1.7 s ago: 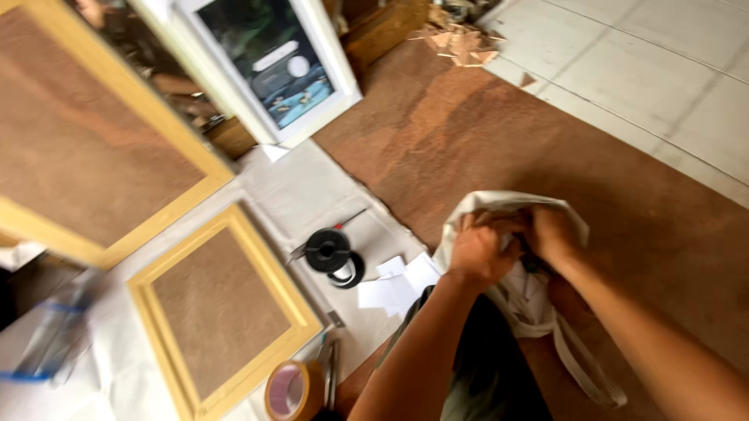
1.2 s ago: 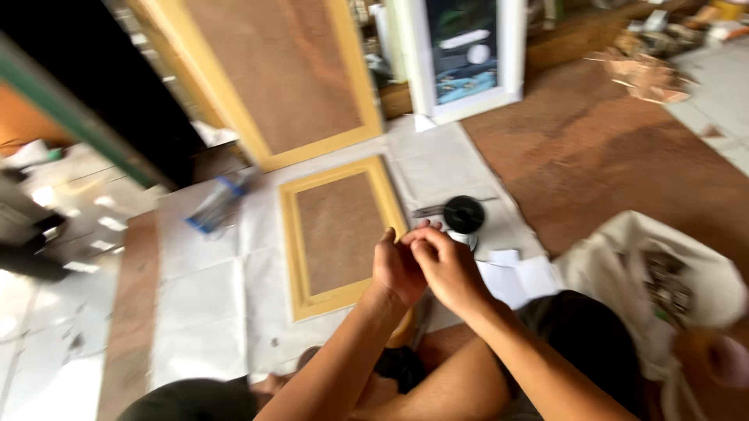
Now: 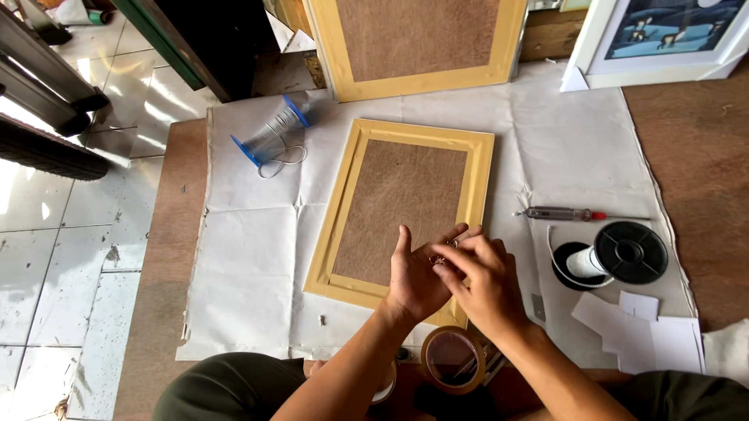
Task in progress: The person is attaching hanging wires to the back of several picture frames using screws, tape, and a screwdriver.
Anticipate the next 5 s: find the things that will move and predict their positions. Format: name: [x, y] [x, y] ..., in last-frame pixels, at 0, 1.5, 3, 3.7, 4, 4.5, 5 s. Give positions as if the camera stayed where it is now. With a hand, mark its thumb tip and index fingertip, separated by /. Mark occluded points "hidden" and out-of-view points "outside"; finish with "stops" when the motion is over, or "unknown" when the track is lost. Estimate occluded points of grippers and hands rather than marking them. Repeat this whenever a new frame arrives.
screwdriver with red collar and clear handle: [582, 214] [582, 214] [549, 222] [534, 326] [529, 323] [537, 338] [537, 335]
small metal frame hanger: [440, 258] [456, 260] [460, 282] [473, 263] [468, 264] [463, 280] [461, 280]
left hand: [399, 227]/[464, 226] [409, 231]/[470, 243] [475, 275]/[482, 286] [463, 258]/[477, 257] [464, 260]/[476, 258] [479, 276]/[491, 281] [481, 275]/[486, 281]
right hand: [441, 262]/[439, 244] [458, 274]/[458, 270] [535, 203]/[537, 209] [554, 367]/[540, 337] [551, 356]/[536, 334] [557, 382]/[541, 345] [559, 376]/[543, 338]

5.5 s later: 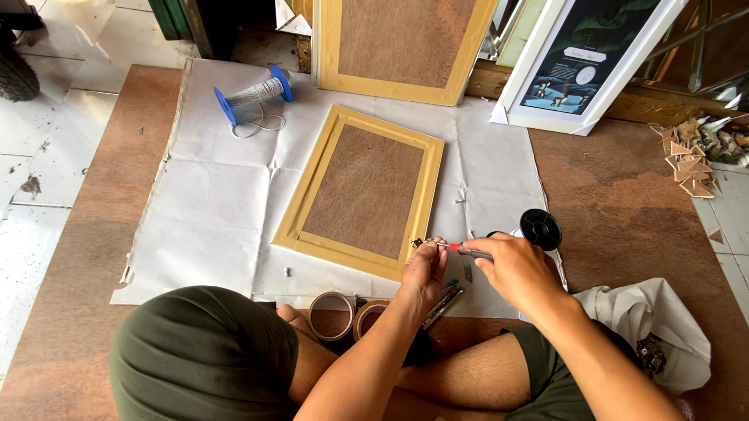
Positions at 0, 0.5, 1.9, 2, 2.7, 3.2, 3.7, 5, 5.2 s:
screwdriver with red collar and clear handle: [465, 250] [457, 239] [446, 225] [440, 225] [447, 224] [446, 229] [466, 241] [462, 246] [458, 246]
left hand: [435, 241]/[433, 240] [432, 241]/[431, 239] [384, 233]/[383, 230] [389, 248]/[396, 240] [394, 260]/[417, 247] stops
right hand: [480, 259]/[466, 247] [474, 244]/[458, 240] [445, 217]/[452, 230] [432, 203]/[445, 215] [457, 219]/[447, 223] [452, 215]/[455, 218] [482, 247]/[468, 238] [479, 256]/[463, 243] [475, 259]/[455, 252]

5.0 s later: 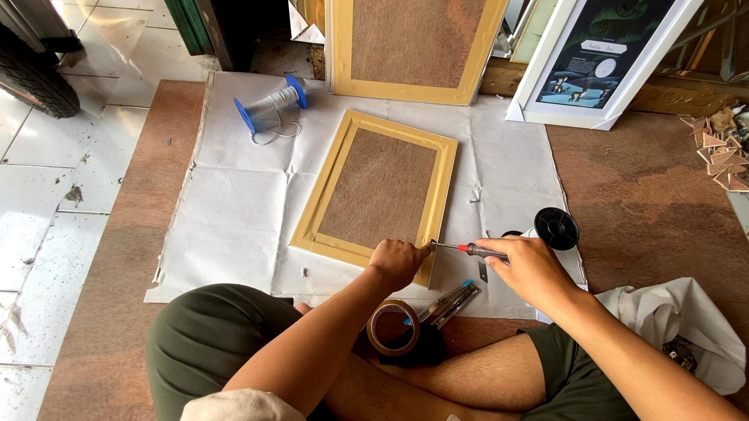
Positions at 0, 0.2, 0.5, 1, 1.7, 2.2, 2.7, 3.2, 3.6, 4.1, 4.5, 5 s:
screwdriver with red collar and clear handle: [474, 249] [469, 249] [457, 237] [485, 237] [455, 241] [454, 245] [471, 236] [468, 233] [465, 229] [473, 239] stops
left hand: [405, 263]/[429, 248] [406, 263]/[430, 248] [409, 265]/[430, 250] [413, 241]/[414, 242] [428, 248]/[433, 243] [423, 245]/[421, 245] [431, 241]/[430, 240] [437, 239]/[437, 236] [431, 237]/[430, 238] [431, 242]/[430, 240] stops
right hand: [492, 259]/[476, 247] [487, 263]/[467, 256] [476, 249]/[458, 244] [461, 251]/[464, 237] [440, 249]/[441, 243] [445, 256]/[445, 246] [440, 245]/[447, 244] [436, 242]/[444, 238] [451, 245]/[457, 235] [491, 246]/[482, 233] stops

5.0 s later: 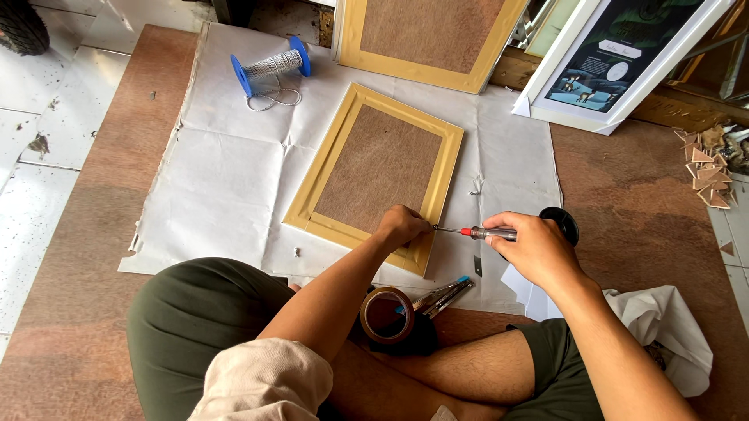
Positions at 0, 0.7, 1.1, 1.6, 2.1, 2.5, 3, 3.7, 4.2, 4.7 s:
screwdriver with red collar and clear handle: [477, 233] [477, 230] [464, 215] [463, 213] [463, 213] [465, 212] [461, 212] [463, 219] [473, 219] [470, 220]
right hand: [496, 241]/[487, 226] [496, 238]/[487, 225] [485, 219]/[469, 214] [482, 212]/[470, 209] [482, 215]/[469, 211] [485, 214]/[471, 211] [473, 211]/[464, 208] [467, 202]/[479, 215] [485, 216]/[483, 208] [496, 219]/[480, 213]

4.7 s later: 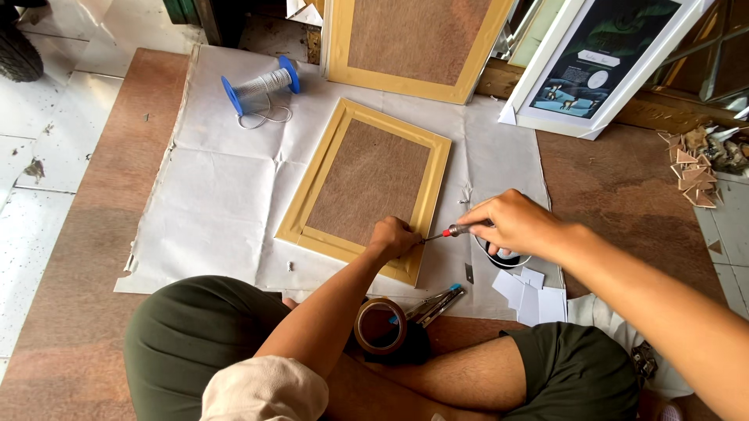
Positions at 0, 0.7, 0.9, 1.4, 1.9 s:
right hand: [479, 229]/[463, 224] [470, 245]/[453, 223] [467, 224]/[467, 226] [468, 231]/[459, 217] [472, 236]/[453, 237]

